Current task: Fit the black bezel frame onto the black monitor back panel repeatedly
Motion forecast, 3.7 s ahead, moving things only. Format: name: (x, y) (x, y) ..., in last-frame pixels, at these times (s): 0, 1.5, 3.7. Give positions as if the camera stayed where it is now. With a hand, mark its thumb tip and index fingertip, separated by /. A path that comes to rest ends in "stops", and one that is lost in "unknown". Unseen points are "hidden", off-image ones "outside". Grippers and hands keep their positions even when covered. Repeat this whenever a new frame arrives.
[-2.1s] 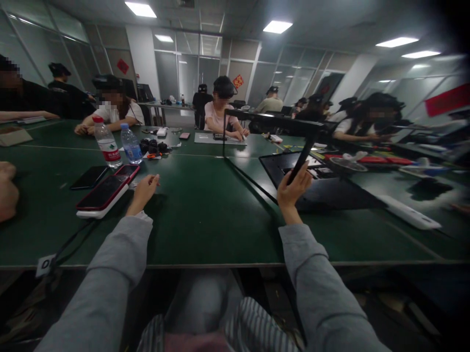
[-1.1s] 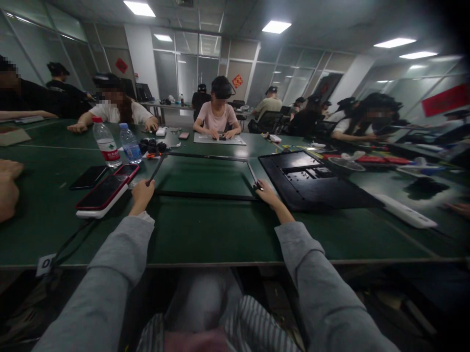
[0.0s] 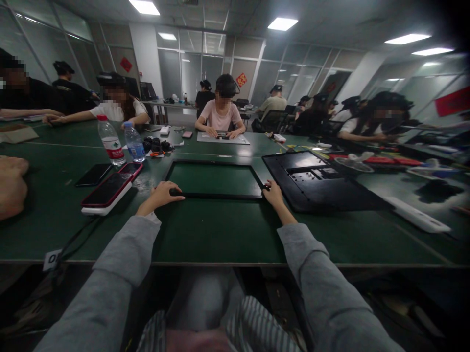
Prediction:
black bezel frame: (215, 179) (212, 146) (208, 177)
black monitor back panel: (317, 180) (263, 171) (208, 179)
left hand: (187, 196)/(180, 192) (178, 178)/(170, 177) (159, 178)/(154, 176)
right hand: (264, 190)/(265, 180) (279, 186)/(301, 180) (257, 189)/(258, 178)

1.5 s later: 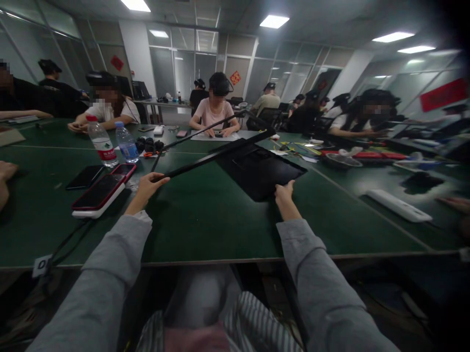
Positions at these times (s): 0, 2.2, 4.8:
black bezel frame: (206, 145) (203, 176) (263, 151)
black monitor back panel: (257, 168) (203, 178) (304, 174)
left hand: (172, 178)/(164, 177) (153, 178)/(148, 176) unknown
right hand: (273, 182)/(293, 176) (251, 186)/(253, 175) (280, 170)/(291, 157)

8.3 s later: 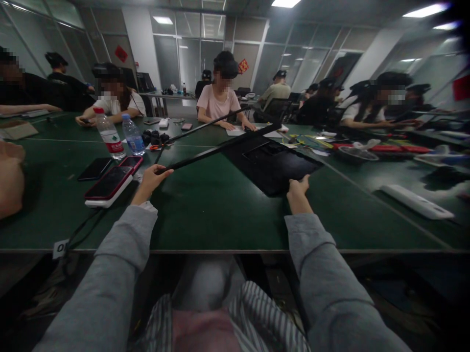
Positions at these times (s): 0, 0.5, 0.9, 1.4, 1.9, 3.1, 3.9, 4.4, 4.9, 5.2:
black bezel frame: (217, 141) (220, 156) (218, 164) (216, 167) stops
black monitor back panel: (270, 164) (216, 167) stops
left hand: (174, 171)/(166, 170) (181, 179)/(172, 175) (178, 188)/(170, 184) (165, 173)/(160, 168) (165, 173)/(160, 173) stops
right hand: (285, 171)/(300, 160) (285, 158)/(273, 164) (266, 172)/(267, 167) (266, 179)/(267, 170) (266, 174)/(268, 168) (267, 171)/(266, 167) (267, 173)/(268, 167) (266, 171)/(267, 166) (262, 167)/(263, 162) (263, 170)/(264, 162)

